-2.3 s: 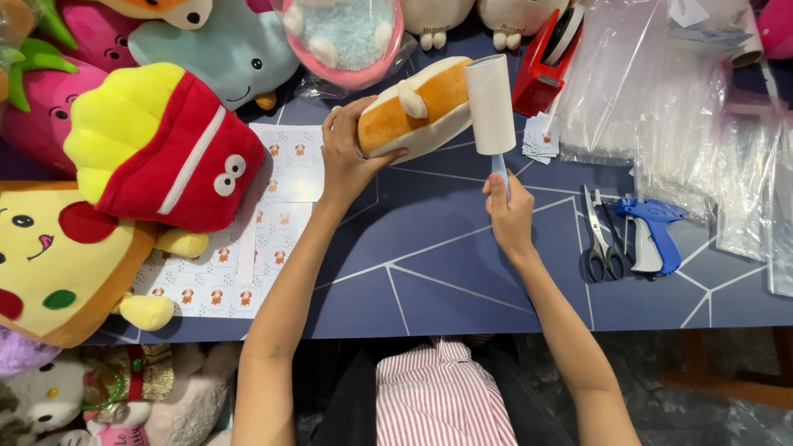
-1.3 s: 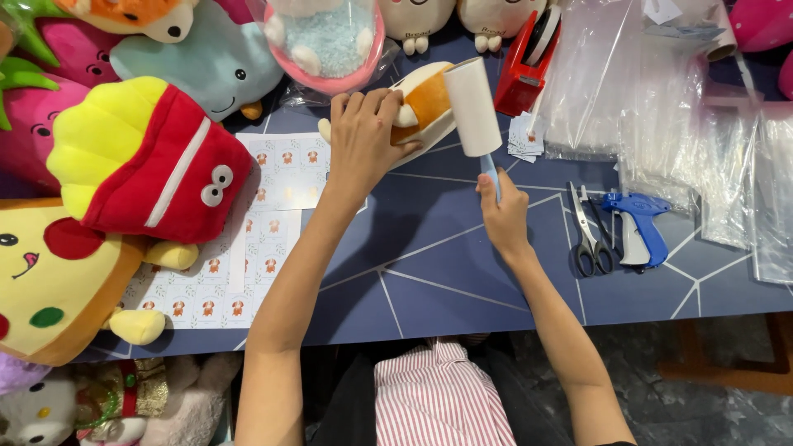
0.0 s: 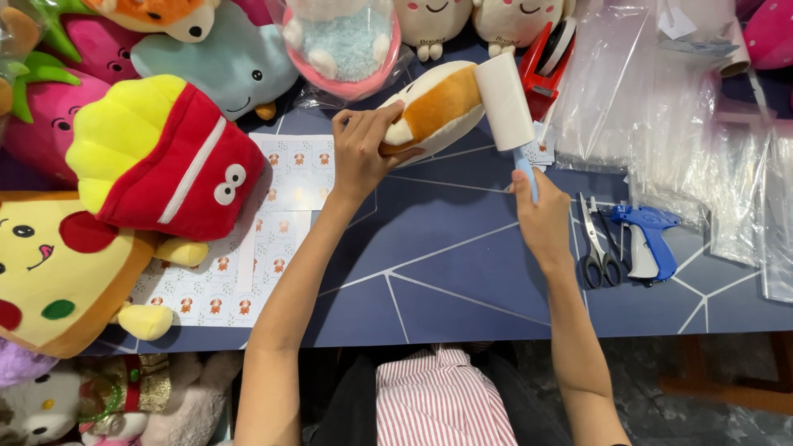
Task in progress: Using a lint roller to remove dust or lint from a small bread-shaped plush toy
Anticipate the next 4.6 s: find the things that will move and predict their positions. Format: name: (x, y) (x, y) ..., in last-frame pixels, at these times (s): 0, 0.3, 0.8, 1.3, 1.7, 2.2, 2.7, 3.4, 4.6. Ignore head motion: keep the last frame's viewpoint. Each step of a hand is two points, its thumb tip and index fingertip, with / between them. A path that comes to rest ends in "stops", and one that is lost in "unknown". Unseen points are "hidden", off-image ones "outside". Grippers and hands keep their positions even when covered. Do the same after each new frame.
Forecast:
lint roller with blue handle: (509, 118) (482, 138) (492, 133) (484, 136) (466, 144) (467, 143) (477, 134) (493, 132) (511, 123)
left hand: (425, 146)/(404, 107) (421, 148)/(404, 108) (420, 151)/(402, 112) (412, 152)/(392, 113) (411, 152)/(389, 111) (412, 151)/(388, 110) (412, 153)/(390, 85) (444, 129)/(428, 86) (424, 144)/(411, 106)
right hand: (520, 166)/(514, 195) (505, 182)/(510, 209) (504, 178)/(505, 204) (497, 180)/(494, 206) (482, 189)/(485, 212) (481, 189)/(483, 209) (486, 183)/(482, 206) (497, 186)/(494, 200) (521, 171)/(513, 200)

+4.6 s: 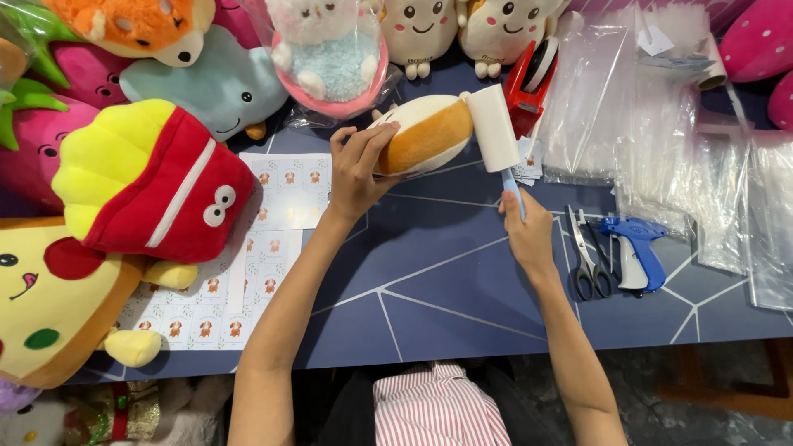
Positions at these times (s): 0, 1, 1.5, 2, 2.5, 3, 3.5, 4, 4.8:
bread-shaped plush toy: (424, 136) (423, 139) (424, 138) (427, 134) (442, 129) (427, 129) (427, 134) (415, 139) (417, 139)
lint roller with blue handle: (498, 142) (492, 150) (489, 152) (497, 145) (518, 143) (496, 144) (482, 149) stops
left hand: (413, 164)/(399, 128) (415, 167)/(404, 134) (417, 168)/(403, 132) (416, 167)/(403, 129) (427, 159)/(405, 120) (410, 161)/(391, 101) (437, 162)/(416, 109) (421, 164)/(401, 114) (424, 162)/(402, 125)
right hand: (509, 189)/(502, 217) (506, 194)/(500, 218) (499, 199)/(491, 222) (504, 193)/(489, 219) (516, 194)/(500, 216) (501, 193)/(488, 218) (486, 196)/(482, 216) (480, 198)/(476, 220) (484, 201)/(474, 223)

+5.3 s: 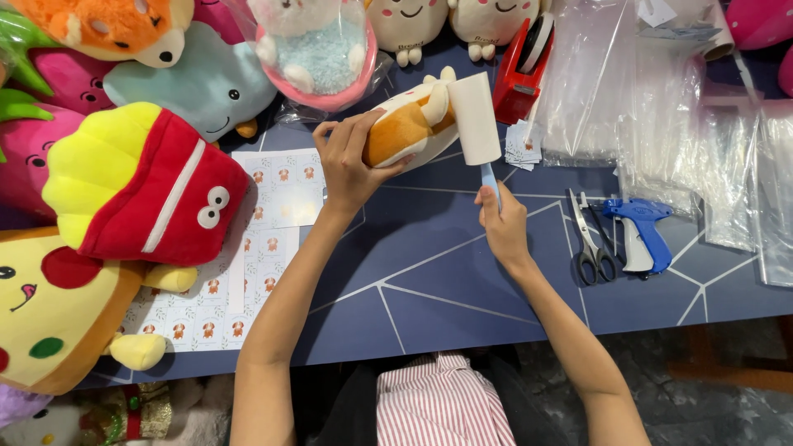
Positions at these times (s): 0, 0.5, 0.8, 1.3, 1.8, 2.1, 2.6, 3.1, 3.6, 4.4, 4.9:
bread-shaped plush toy: (409, 128) (403, 125) (406, 126) (407, 129) (402, 134) (408, 134) (402, 134) (391, 139) stops
lint roller with blue handle: (478, 134) (474, 136) (484, 131) (488, 133) (466, 150) (490, 132) (483, 137) (470, 142) (473, 138) stops
left hand: (411, 152)/(383, 114) (404, 150)/(373, 113) (403, 152)/(372, 115) (402, 156)/(375, 118) (400, 160)/(374, 123) (400, 160)/(375, 124) (393, 159)/(366, 124) (379, 171)/(351, 139) (378, 173)/(350, 138) stops
right hand: (487, 185)/(478, 207) (485, 186)/(478, 208) (490, 182)/(485, 207) (501, 178)/(504, 206) (488, 191)/(494, 215) (504, 179)/(505, 206) (498, 184)/(499, 210) (487, 188)/(490, 211) (482, 188)/(482, 209) (487, 184)/(482, 209) (488, 183)/(484, 209)

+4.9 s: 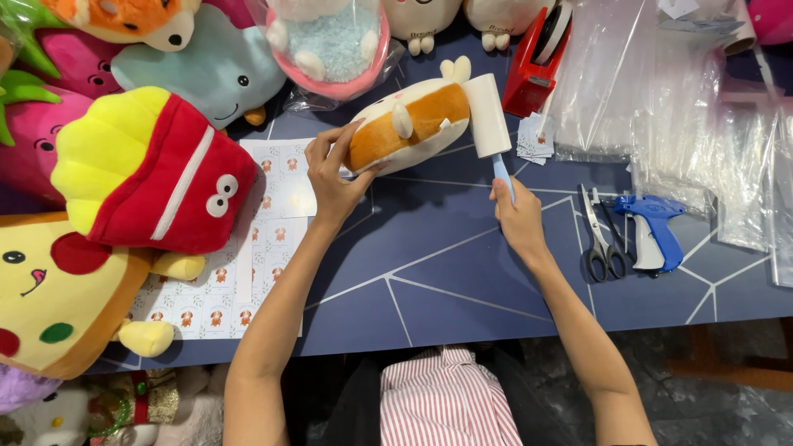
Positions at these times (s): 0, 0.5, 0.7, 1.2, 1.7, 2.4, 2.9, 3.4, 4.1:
lint roller with blue handle: (489, 129) (492, 128) (457, 153) (475, 149) (476, 149) (482, 134) (473, 141) (458, 146) (489, 128)
left hand: (386, 159)/(358, 123) (388, 162)/(361, 125) (391, 164)/(364, 127) (393, 172)/(374, 134) (391, 172)/(379, 137) (391, 168)/(374, 132) (390, 163)/(366, 126) (387, 158)/(359, 122) (386, 159)/(359, 120)
right hand: (501, 176)/(495, 203) (501, 176)/(501, 201) (479, 193)/(493, 210) (497, 184)/(511, 209) (498, 186)/(513, 211) (499, 178)/(498, 203) (491, 188)/(489, 208) (480, 188)/(485, 211) (500, 179)/(493, 206)

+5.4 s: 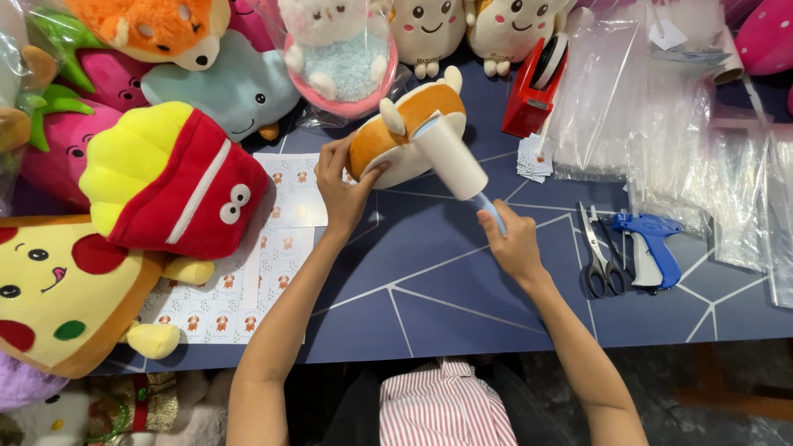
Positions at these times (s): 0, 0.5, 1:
lint roller with blue handle: (456, 167) (446, 176) (487, 147)
right hand: (480, 209)/(486, 227) (472, 212)/(483, 228) (497, 197)/(490, 222)

